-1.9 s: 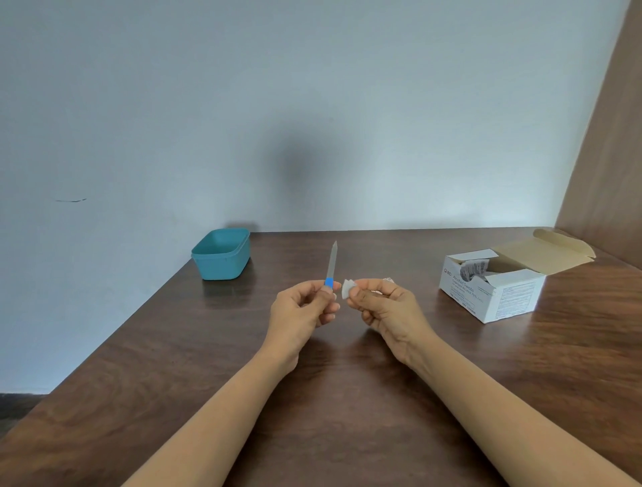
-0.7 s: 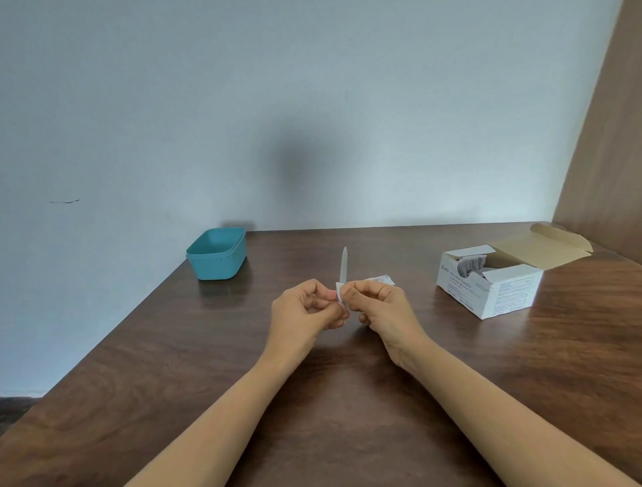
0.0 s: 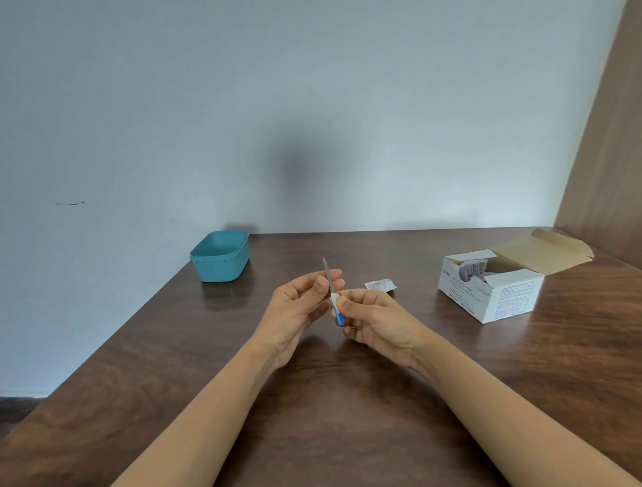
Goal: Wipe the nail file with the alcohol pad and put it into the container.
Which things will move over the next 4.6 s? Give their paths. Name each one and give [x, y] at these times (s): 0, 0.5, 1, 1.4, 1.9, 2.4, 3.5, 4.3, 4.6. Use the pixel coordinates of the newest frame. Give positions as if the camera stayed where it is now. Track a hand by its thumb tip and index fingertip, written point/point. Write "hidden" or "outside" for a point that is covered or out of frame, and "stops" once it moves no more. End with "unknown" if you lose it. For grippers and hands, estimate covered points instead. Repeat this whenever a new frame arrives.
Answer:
small white alcohol pad: [335, 301] [336, 306] [333, 316] [337, 308] [337, 311] [337, 319] [338, 310] [335, 309] [328, 309]
left hand: [328, 279]/[341, 272] [336, 288]/[340, 279] [323, 275]/[328, 267] [331, 283]/[337, 273] [334, 286]/[342, 277] [328, 279]/[334, 270] [338, 286]/[344, 278] [337, 286]/[342, 278] [325, 276]/[323, 268]
right hand: [331, 299]/[324, 304] [331, 299]/[325, 308] [327, 311]/[325, 318] [334, 306]/[323, 305] [335, 305]/[324, 307] [328, 315]/[330, 311] [334, 301]/[329, 296] [331, 304]/[331, 294] [321, 313]/[338, 300]

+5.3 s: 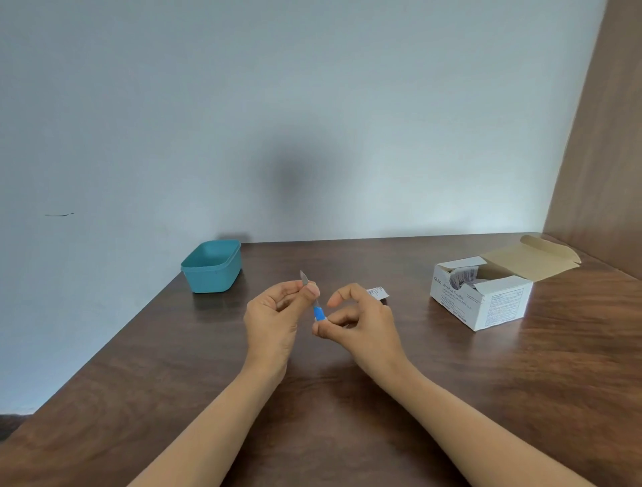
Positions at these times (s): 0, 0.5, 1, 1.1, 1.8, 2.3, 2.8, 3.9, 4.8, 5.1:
metal nail file with blue handle: [314, 302] [309, 299] [315, 303] [310, 303] [316, 293] [316, 293] [319, 308] [347, 293] [357, 304] [339, 301]
small white alcohol pad: [320, 323] [322, 326] [320, 324] [316, 329] [338, 307] [342, 302] [336, 335] [347, 299] [360, 289] [381, 283]
left hand: [315, 286]/[312, 281] [311, 281]/[307, 277] [317, 288]/[315, 286] [308, 285]/[307, 284] [305, 282]/[306, 290] [307, 281]/[309, 289] [314, 290]/[312, 299] [332, 296]/[346, 313] [352, 315]/[361, 335] [339, 314]/[342, 326]
right hand: [313, 324]/[330, 306] [310, 332]/[331, 315] [309, 329]/[325, 315] [305, 332]/[325, 316] [335, 298]/[340, 298] [331, 307]/[351, 299] [324, 337]/[335, 313] [340, 294]/[359, 293] [358, 275]/[374, 276] [382, 266]/[393, 273]

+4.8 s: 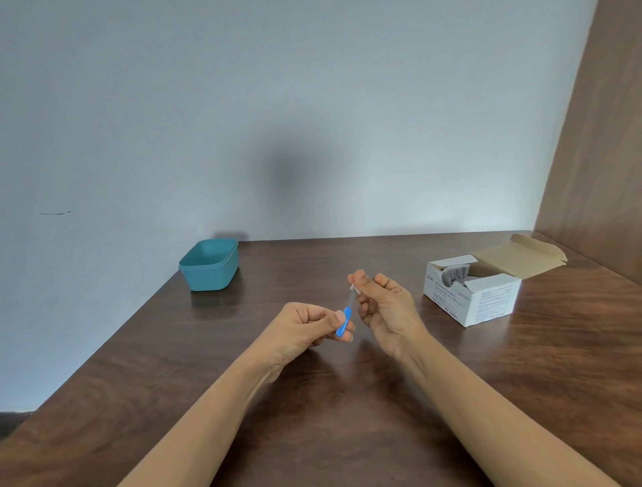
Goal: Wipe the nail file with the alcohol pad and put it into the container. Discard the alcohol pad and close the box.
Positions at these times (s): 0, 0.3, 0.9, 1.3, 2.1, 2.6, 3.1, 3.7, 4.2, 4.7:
metal nail file with blue handle: [351, 301] [334, 299] [213, 234] hidden hidden hidden hidden hidden hidden hidden
small white alcohol pad: [355, 287] [375, 281] [338, 306] [334, 307] [352, 282] [388, 280] [367, 290] [365, 300] [368, 300] hidden
left hand: [347, 313]/[355, 331] [334, 311]/[337, 323] [209, 237]/[200, 241] [200, 257]/[200, 249] [278, 220]/[272, 226] [366, 287]/[353, 288] [364, 295]/[360, 292] [366, 299]/[374, 299] [358, 298]/[365, 294] [360, 291]/[365, 291]
right hand: [353, 274]/[369, 274] [376, 265]/[387, 271] [331, 295]/[347, 289] [330, 296]/[342, 291] [349, 275]/[365, 274] [388, 272]/[398, 275] [370, 290]/[367, 285] [363, 300]/[365, 292] [368, 300]/[366, 294] [372, 300]/[362, 302]

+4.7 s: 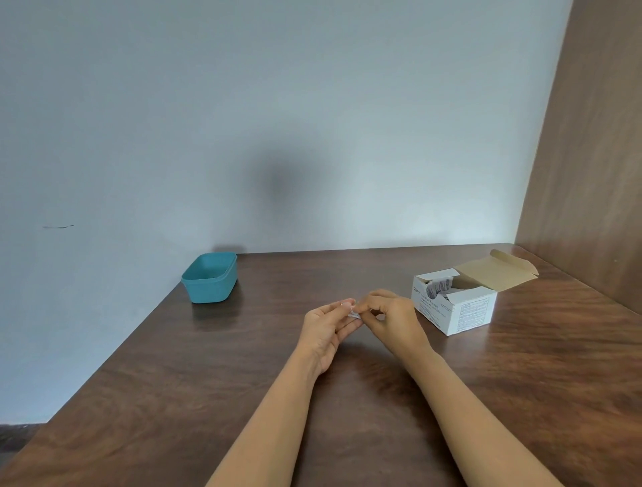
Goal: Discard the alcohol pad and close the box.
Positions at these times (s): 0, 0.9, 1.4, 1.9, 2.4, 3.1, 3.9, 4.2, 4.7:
torn white pad wrapper: [355, 313] [415, 363] outside outside hidden hidden hidden hidden hidden
white and purple cardboard box: [453, 302] [453, 302] [453, 302] [453, 302] [453, 302] [453, 302] [458, 301] [446, 299] [435, 294]
left hand: [352, 303]/[356, 303] [403, 345]/[410, 343] outside outside outside outside [465, 316]/[426, 292] [442, 313]/[421, 286] [430, 315]/[414, 300]
right hand: [362, 311]/[353, 314] [409, 356]/[410, 355] outside outside outside outside [544, 267]/[531, 273] [488, 253]/[485, 242] [446, 306]/[434, 296]

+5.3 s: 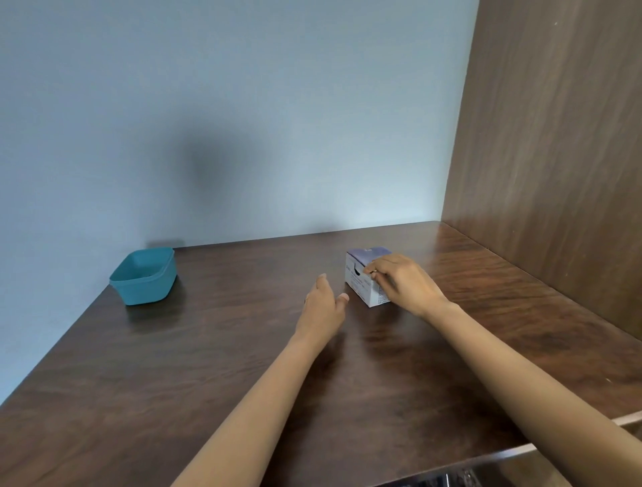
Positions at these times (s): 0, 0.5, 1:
left hand: [343, 294]/[322, 275] [302, 278]/[273, 258] [182, 283]/[135, 269]
right hand: [379, 275]/[368, 273] [370, 281]/[373, 249] [344, 284]/[351, 258]

